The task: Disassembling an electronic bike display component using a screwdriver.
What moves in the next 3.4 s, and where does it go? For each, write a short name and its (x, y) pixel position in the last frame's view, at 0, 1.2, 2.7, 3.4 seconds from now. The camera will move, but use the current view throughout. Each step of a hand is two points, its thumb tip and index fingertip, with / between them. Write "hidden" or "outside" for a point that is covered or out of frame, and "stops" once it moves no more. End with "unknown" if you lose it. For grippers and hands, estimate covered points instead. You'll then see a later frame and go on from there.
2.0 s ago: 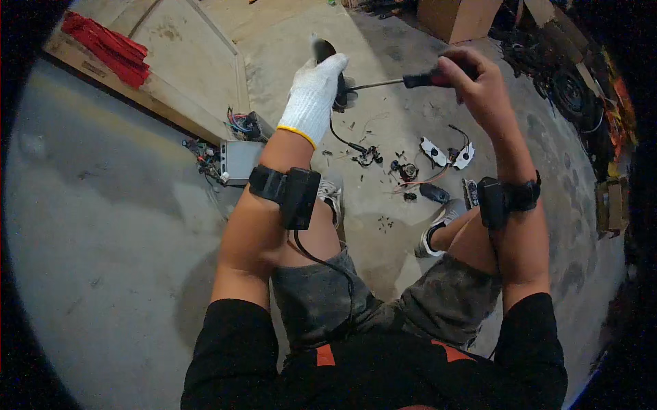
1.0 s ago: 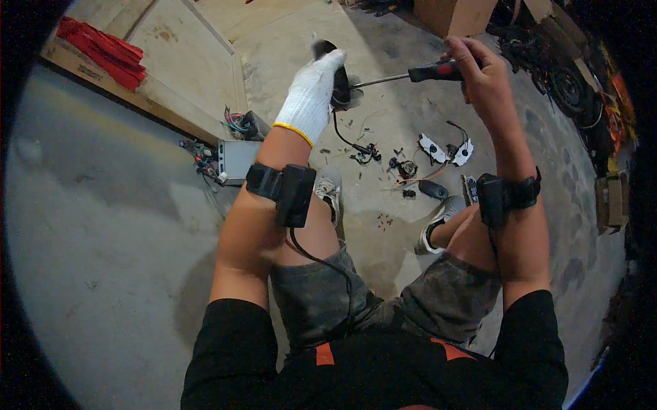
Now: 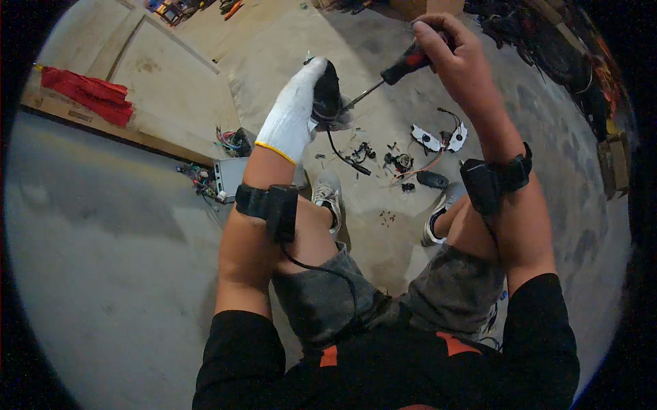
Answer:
black bike display with cable: (326, 90) (341, 78) (338, 86) (338, 89)
red and black screwdriver: (394, 73) (385, 81) (426, 48) (414, 51)
left hand: (323, 63)/(333, 78) (333, 48)/(350, 62) (329, 57)/(352, 77) (332, 59)/(355, 82)
right hand: (414, 32)/(409, 20) (367, 89)/(367, 81) (438, 11)/(447, 6) (443, 4)/outside

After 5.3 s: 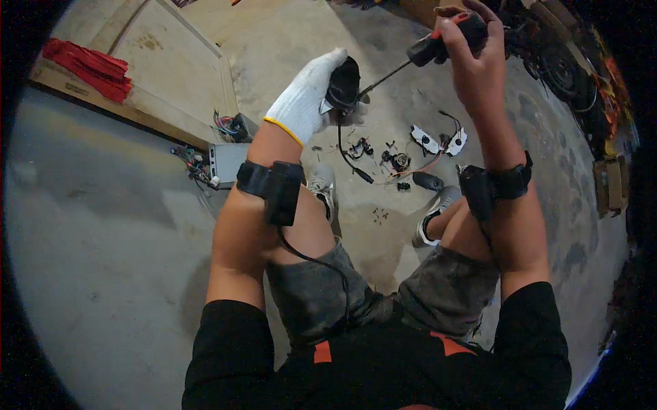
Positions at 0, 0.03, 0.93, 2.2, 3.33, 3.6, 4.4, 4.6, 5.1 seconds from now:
black bike display with cable: (344, 84) (344, 84) (335, 87) (327, 86) (332, 85) (333, 84) (338, 80) (345, 77) (348, 78)
red and black screwdriver: (419, 54) (419, 55) (407, 66) (398, 65) (406, 63) (408, 63) (470, 79) (438, 67) (395, 85)
left hand: (344, 52)/(357, 76) (344, 52)/(356, 76) (332, 55)/(337, 72) (320, 53)/(324, 71) (327, 53)/(333, 72) (328, 54)/(335, 71) (333, 48)/(351, 72) (338, 45)/(357, 65) (343, 48)/(357, 64)
right hand: (444, 16)/(464, 1) (449, 17)/(465, 3) (444, 25)/(440, 20) (429, 40)/(428, 22) (438, 36)/(440, 17) (444, 33)/(445, 11) (492, 22)/(492, 25) (402, 61)/(408, 53) (372, 91)/(375, 81)

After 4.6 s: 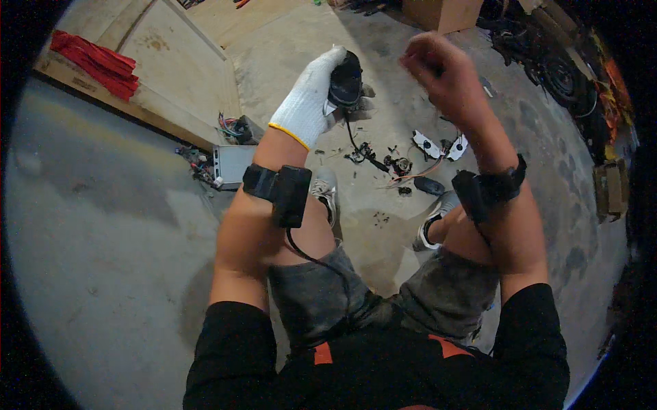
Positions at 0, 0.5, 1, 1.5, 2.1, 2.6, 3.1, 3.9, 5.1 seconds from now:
black bike display with cable: (346, 80) (349, 81) (351, 82) (347, 80) (360, 84) (349, 96) (332, 80) (324, 89) (317, 101)
red and black screwdriver: (435, 70) (394, 87) (390, 92) (390, 90) (416, 161) (411, 162) (407, 163) (421, 39) (380, 70)
left hand: (339, 48)/(357, 68) (344, 52)/(358, 68) (346, 52)/(360, 70) (341, 48)/(355, 68) (339, 45)/(345, 76) (319, 54)/(334, 91) (318, 56)/(340, 73) (295, 41)/(332, 46) (301, 51)/(315, 67)
right hand: (401, 63)/(407, 56) (372, 93)/(374, 83) (372, 98)/(372, 88) (372, 93)/(376, 85) (385, 137)/(392, 140) (393, 225)/(401, 224) (391, 154)/(401, 152) (459, 30)/(480, 16) (407, 59)/(411, 65)

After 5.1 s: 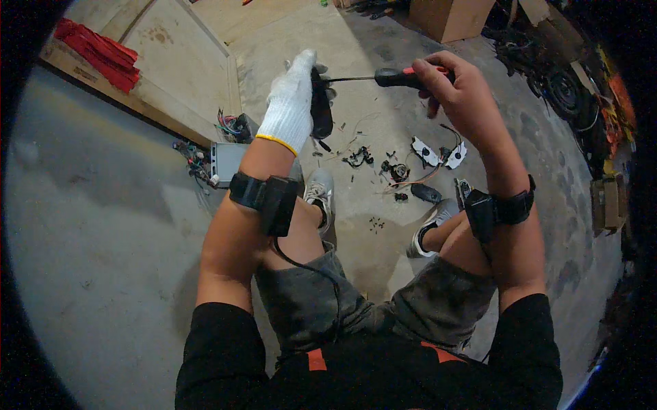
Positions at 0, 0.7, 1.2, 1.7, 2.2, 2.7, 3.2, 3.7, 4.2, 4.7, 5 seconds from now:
red and black screwdriver: (387, 78) (386, 74) (386, 78) (384, 76) (390, 78) (394, 74) (389, 70) (394, 79) (394, 74) (401, 70) (397, 69)
left hand: (307, 52)/(320, 70) (305, 55)/(324, 72) (304, 55)/(322, 71) (304, 54)/(321, 72) (305, 53)/(324, 71) (307, 53)/(324, 70) (308, 53)/(325, 70) (308, 52)/(325, 71) (308, 52)/(327, 70) (313, 56)/(334, 74) (312, 56)/(334, 75)
right hand: (415, 68)/(418, 74) (418, 68)/(419, 37) (417, 67)/(417, 40) (416, 66)/(416, 41) (422, 58)/(424, 35) (423, 63)/(422, 42) (433, 49)/(436, 15) (424, 67)/(427, 44) (427, 58)/(432, 30) (436, 51)/(441, 30) (434, 55)/(442, 27)

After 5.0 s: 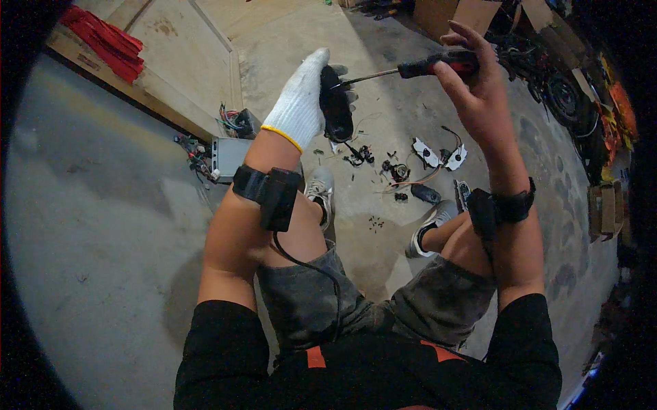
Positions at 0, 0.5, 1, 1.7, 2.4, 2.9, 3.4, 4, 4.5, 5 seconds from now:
black bike display with cable: (336, 105) (336, 106) (339, 105) (364, 112) (364, 116) (350, 100) (353, 110) (346, 118) (338, 103) (344, 97)
red and black screwdriver: (409, 70) (415, 75) (414, 75) (414, 97) (402, 106) hidden hidden hidden (435, 57) (429, 38)
left hand: (322, 52)/(342, 73) (324, 52)/(346, 72) (326, 52)/(351, 71) (361, 51)/(379, 83) (361, 59)/(371, 95) (340, 44)/(358, 67) (341, 48)/(359, 77) (335, 47)/(350, 83) (300, 39)/(360, 67) (320, 41)/(365, 58)
right hand: (445, 57)/(453, 31) (445, 56)/(450, 35) (452, 51)/(455, 43) (388, 100)/(393, 85) (387, 107)/(390, 95) (396, 110)/(403, 104) (375, 200)/(379, 204) (382, 210)/(385, 215) (453, 34)/(461, 37) (485, 34)/(495, 23)

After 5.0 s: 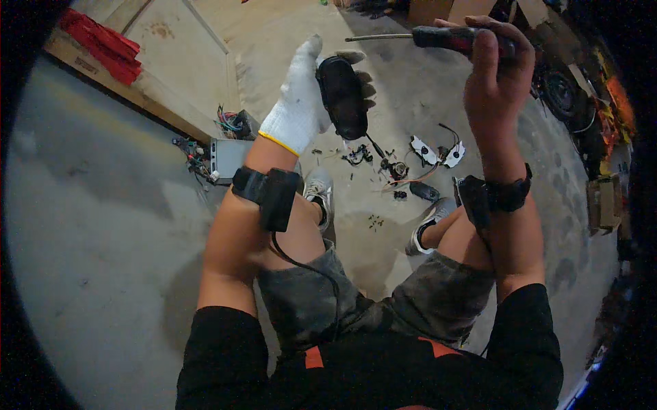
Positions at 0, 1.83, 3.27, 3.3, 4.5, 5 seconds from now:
black bike display with cable: (342, 97) (330, 105) stops
red and black screwdriver: (425, 37) (395, 65) (406, 59) stops
left hand: (316, 41)/(362, 57) (312, 52)/(336, 73) (312, 48)/(334, 65) (312, 49)/(334, 64) (316, 50)/(335, 69) (315, 51)/(333, 71)
right hand: (481, 33)/(491, 22) (422, 59)/(428, 50) (443, 40)/(444, 33) (442, 41)/(443, 35) (439, 48)/(437, 29) (442, 48)/(445, 21)

